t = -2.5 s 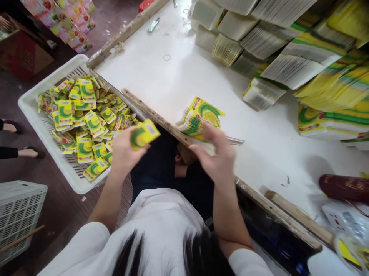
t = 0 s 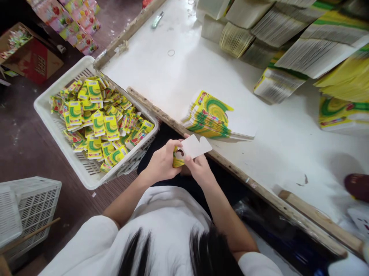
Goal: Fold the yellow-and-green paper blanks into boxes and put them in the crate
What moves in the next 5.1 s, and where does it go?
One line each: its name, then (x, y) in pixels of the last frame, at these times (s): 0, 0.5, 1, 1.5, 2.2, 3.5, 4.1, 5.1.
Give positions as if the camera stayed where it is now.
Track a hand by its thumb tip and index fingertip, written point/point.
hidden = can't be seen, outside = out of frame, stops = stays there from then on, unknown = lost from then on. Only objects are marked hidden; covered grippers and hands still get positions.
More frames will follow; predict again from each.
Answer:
yellow-and-green paper box: (186, 151) (176, 151) (178, 151) (122, 120) (122, 120) (122, 120) (122, 120) hidden
yellow-and-green paper box: (214, 108) (214, 108) (214, 108) (217, 109) (154, 144) (185, 145) (174, 153) (122, 115)
left hand: (180, 164)/(183, 147) (171, 157)/(175, 142) (171, 159)/(177, 142) (139, 137)/(117, 117) (151, 136)/(165, 139) (186, 162)/(179, 137) (178, 160)/(178, 142) (145, 137)/(122, 117)
right hand: (179, 157)/(179, 139) (187, 155)/(189, 135) (186, 159)/(178, 152) (220, 125)/(231, 107) (164, 168)/(171, 149) (198, 150)/(178, 146) (177, 158)/(173, 140) (217, 124)/(227, 108)

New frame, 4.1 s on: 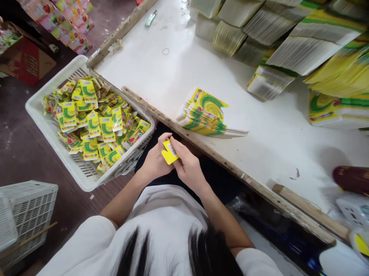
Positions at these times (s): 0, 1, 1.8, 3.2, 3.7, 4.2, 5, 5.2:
yellow-and-green paper box: (170, 152) (116, 116) (114, 117) (114, 117) (114, 117) (114, 117) hidden hidden
yellow-and-green paper box: (210, 105) (211, 106) (152, 145) (186, 155) (174, 148) (172, 150) (114, 138) (114, 138)
yellow-and-green paper box: hidden hidden (208, 106) (208, 106) (208, 106) (208, 106) (160, 143) (152, 142)
left hand: (174, 158)/(174, 141) (141, 136)/(117, 117) (150, 144)/(159, 136) (176, 168)/(177, 155) (172, 159)/(170, 141) (170, 159)/(169, 142) (168, 143)/(171, 137) (152, 137)/(159, 137)
right hand: (173, 156)/(168, 139) (211, 122)/(220, 106) (159, 167)/(165, 149) (174, 156)/(174, 149) (177, 155)/(173, 137) (171, 158)/(173, 138) (172, 157)/(178, 143) (160, 163)/(165, 147)

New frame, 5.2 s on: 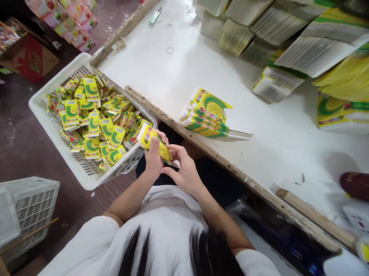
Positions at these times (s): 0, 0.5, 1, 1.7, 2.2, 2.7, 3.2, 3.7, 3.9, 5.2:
yellow-and-green paper box: (156, 143) (171, 152) (178, 155) (184, 151) (174, 154) (172, 147) hidden hidden hidden hidden
yellow-and-green paper box: (214, 105) (214, 105) (214, 105) (214, 105) (214, 105) (214, 105) (215, 108) (158, 146) (169, 145) (187, 154)
left hand: (156, 138)/(163, 137) (160, 157)/(155, 127) (184, 167)/(175, 141) (175, 162)/(177, 150) (174, 160)/(174, 145) (169, 153)/(162, 132) (175, 156)/(167, 135) (156, 147)/(165, 138) (170, 146)/(166, 142) (178, 166)/(178, 153)
right hand: (163, 164)/(168, 148) (189, 155)/(178, 152) (186, 151)/(181, 144) unknown

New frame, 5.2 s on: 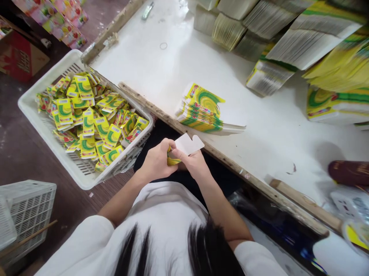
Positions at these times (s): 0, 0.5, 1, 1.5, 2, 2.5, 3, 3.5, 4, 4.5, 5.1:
yellow-and-green paper box: (183, 150) (177, 155) (175, 153) (170, 146) (148, 133) hidden hidden hidden hidden hidden hidden
yellow-and-green paper box: (208, 100) (208, 100) (208, 100) (208, 100) (208, 100) (209, 100) (148, 142) (171, 155) (180, 150) (181, 150) (175, 146)
left hand: (175, 162)/(174, 149) (178, 163)/(177, 145) (176, 162)/(176, 146) (170, 155)/(167, 140) (153, 143)/(140, 127) (169, 148)/(165, 134) (140, 139)/(156, 136) (151, 159)/(160, 131) (178, 165)/(174, 139) (174, 163)/(174, 148) (169, 157)/(168, 140)
right hand: (173, 149)/(173, 145) (175, 156)/(173, 132) (168, 161)/(170, 134) (173, 153)/(167, 146) (178, 146)/(186, 122) (212, 118)/(223, 103) (155, 168)/(160, 149) (185, 155)/(177, 153) (189, 144)/(185, 139) (174, 156)/(171, 148) (178, 152)/(179, 133)

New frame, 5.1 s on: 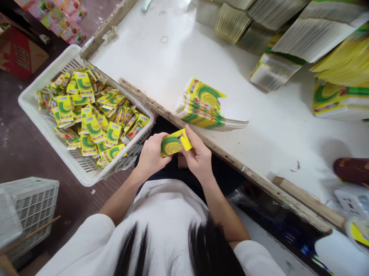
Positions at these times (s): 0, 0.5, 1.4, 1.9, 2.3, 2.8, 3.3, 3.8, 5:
yellow-and-green paper box: (208, 95) (208, 95) (206, 99) (209, 97) (151, 138) (161, 141) (176, 146) (180, 141) (169, 143)
left hand: (170, 154)/(168, 136) (172, 155)/(172, 139) (173, 149)/(173, 137) (183, 156)/(182, 143) (143, 130)/(158, 130) (156, 141)/(156, 137) (173, 160)/(171, 139) (175, 157)/(172, 137) (167, 152)/(166, 135)
right hand: (179, 148)/(180, 129) (176, 153)/(171, 146) (212, 113)/(217, 102) (206, 111)/(229, 101) (162, 154)/(171, 147) (180, 146)/(175, 146) (176, 153)/(185, 135) (179, 147)/(173, 139) (170, 152)/(167, 142)

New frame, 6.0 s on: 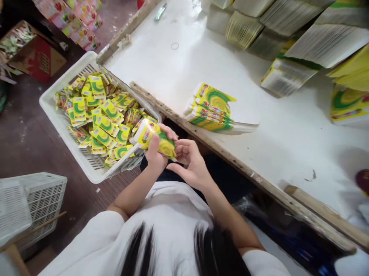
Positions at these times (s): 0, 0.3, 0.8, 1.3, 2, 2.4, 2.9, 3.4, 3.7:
yellow-and-green paper box: (156, 140) (174, 138) (181, 149) (183, 152) (183, 150) (183, 147) (183, 144) (114, 118) (114, 123)
left hand: (158, 134)/(168, 133) (170, 145)/(171, 136) (178, 175)/(177, 139) (185, 164)/(180, 139) (180, 162)/(182, 145) (178, 157)/(177, 141) (182, 157)/(183, 138) (144, 135)/(122, 116) (171, 145)/(165, 129)
right hand: (165, 164)/(174, 145) (176, 152)/(178, 144) (185, 158)/(178, 156) (195, 149)/(177, 147) (179, 155)/(177, 134) (186, 152)/(186, 132) (185, 155)/(178, 146) (220, 112)/(225, 101) (219, 114)/(229, 102)

